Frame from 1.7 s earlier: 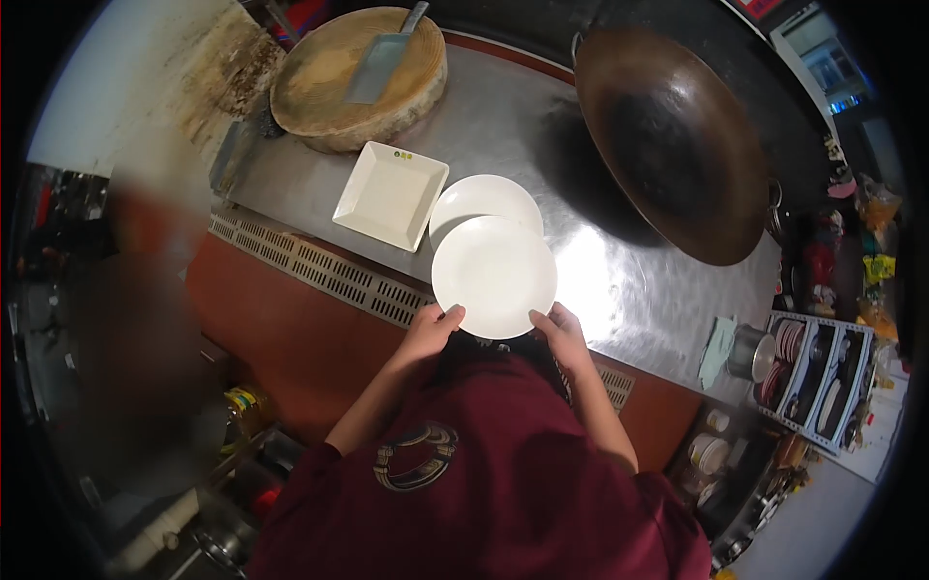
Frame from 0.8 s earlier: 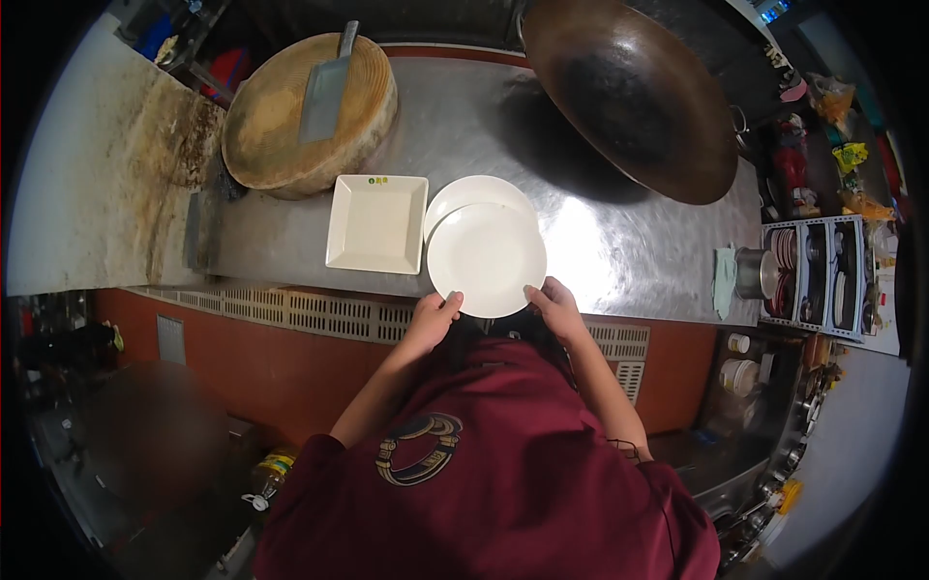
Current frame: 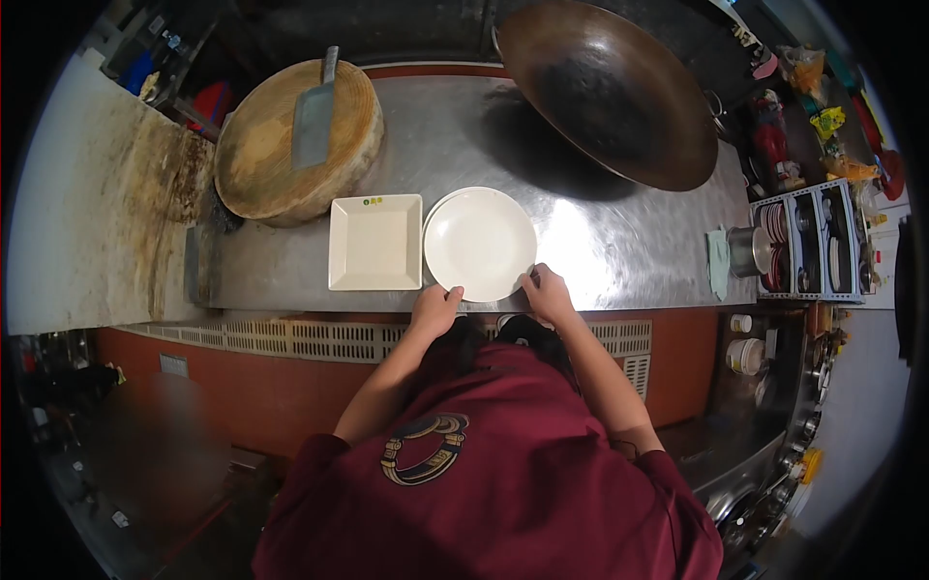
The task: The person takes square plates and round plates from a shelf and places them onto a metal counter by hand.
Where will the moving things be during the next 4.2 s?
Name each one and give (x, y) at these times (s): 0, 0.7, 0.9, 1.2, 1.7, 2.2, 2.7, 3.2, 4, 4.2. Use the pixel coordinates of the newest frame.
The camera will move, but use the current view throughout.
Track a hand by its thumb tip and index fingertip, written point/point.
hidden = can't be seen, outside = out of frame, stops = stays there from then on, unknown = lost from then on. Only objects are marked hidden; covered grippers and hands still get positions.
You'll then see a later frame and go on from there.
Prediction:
left hand: (460, 287)/(450, 298) (461, 290)/(449, 307) (473, 300)/(457, 316) (506, 315)/(492, 320) (515, 313)/(501, 303) (626, 372)/(613, 369) (670, 416)/(664, 410) (687, 414)/(682, 408) (755, 368)/(753, 363) (764, 361)/(762, 354)
right hand: (522, 276)/(533, 277) (532, 291)/(543, 286) (555, 311)/(561, 312) (585, 349)/(587, 355) (618, 385)/(616, 393) (655, 430)/(650, 436) (661, 466)/(654, 472) (675, 466)/(668, 472) (747, 410)/(742, 414) (753, 399)/(748, 403)

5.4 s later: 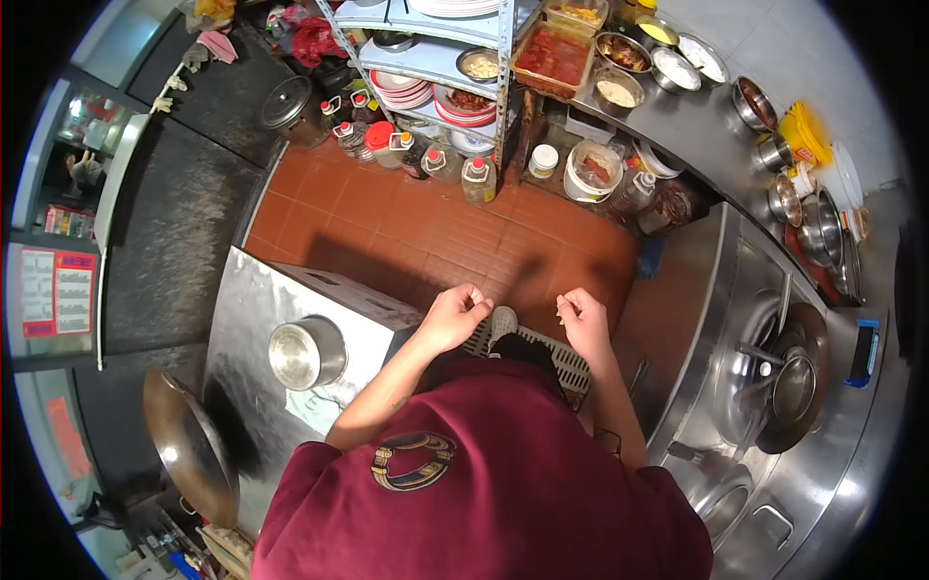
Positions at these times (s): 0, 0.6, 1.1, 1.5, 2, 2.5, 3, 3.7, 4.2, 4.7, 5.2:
large wide-rimmed white plate: hidden outside outside outside outside outside outside outside outside (351, 15) (282, 156)
left hand: (487, 303)/(476, 313) (473, 237)/(464, 247) (426, 140)/(419, 147) (398, 122)/(395, 127) (389, 72)/(386, 76) outside/(413, 4) outside/(420, 2) outside outside/(413, 1) (346, 39)/(353, 43) (320, 177)/(329, 176)
right hand: (561, 300)/(564, 307) (541, 227)/(547, 237) (479, 124)/(485, 131) (448, 90)/(450, 91) (446, 36)/(454, 32) (458, 5)/(475, 2) (459, 0)/(471, 1) outside outside/(454, 2) (388, 22)/(385, 26) (335, 127)/(333, 133)

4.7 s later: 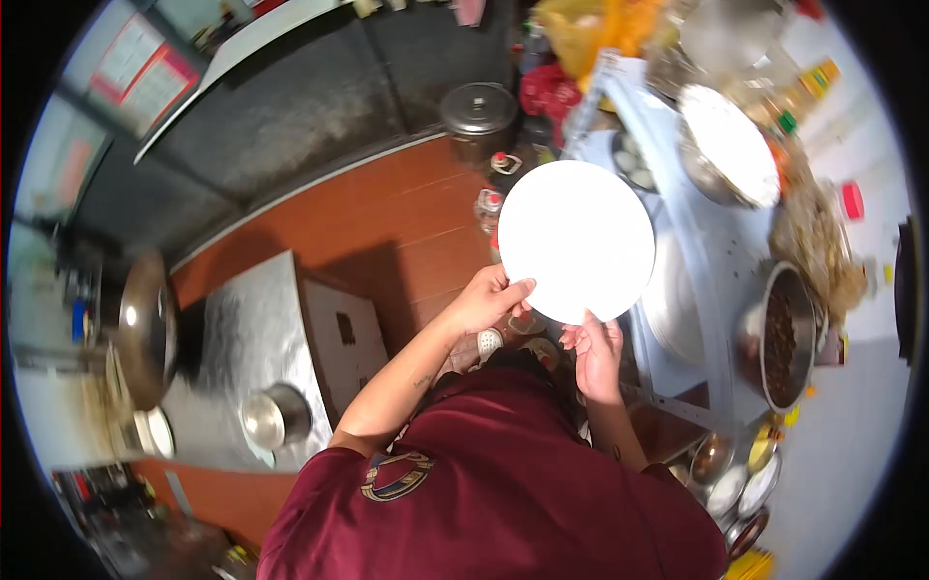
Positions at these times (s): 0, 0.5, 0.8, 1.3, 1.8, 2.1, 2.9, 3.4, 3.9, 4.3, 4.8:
large wide-rimmed white plate: (576, 242) (337, 391) (300, 485) (288, 554) (252, 541) (222, 520) (211, 542) (214, 571) (211, 574) (186, 546) (168, 486)
left hand: (534, 282)/(534, 295) (361, 434)/(371, 432) (336, 512)/(345, 504) (329, 564)/(337, 558) (290, 554)/(297, 549) (257, 536)/(262, 530) (240, 554)/(244, 548) outside/(241, 579) outside (209, 559)/(214, 556) (187, 502)/(193, 504)
right hand: (590, 312)/(583, 308) (409, 414)/(405, 406) (363, 487)/(361, 480) (321, 543)/(322, 537) (281, 527)/(284, 524) (249, 510)/(251, 507) (228, 537)/(230, 535) (230, 568)/(231, 564) (222, 568)/(224, 566) (202, 541)/(203, 540) (189, 493)/(192, 494)

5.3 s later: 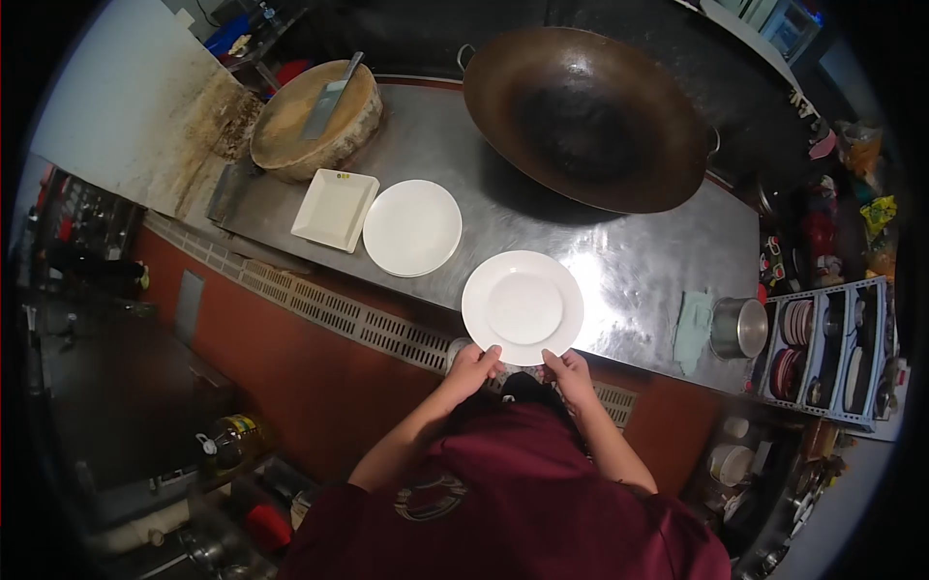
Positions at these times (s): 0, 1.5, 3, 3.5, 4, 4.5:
large wide-rimmed white plate: (523, 307) (511, 267) (521, 266) stops
left hand: (497, 346)/(501, 355) (464, 322)/(471, 292) (575, 421)/(581, 410) (630, 456)/(635, 447) (660, 490)/(658, 483) (697, 490)/(694, 488)
right hand: (546, 352)/(541, 359) (513, 337)/(522, 329) (593, 458)/(590, 455) (625, 494)/(623, 489) (642, 520)/(641, 515) (678, 524)/(677, 519)

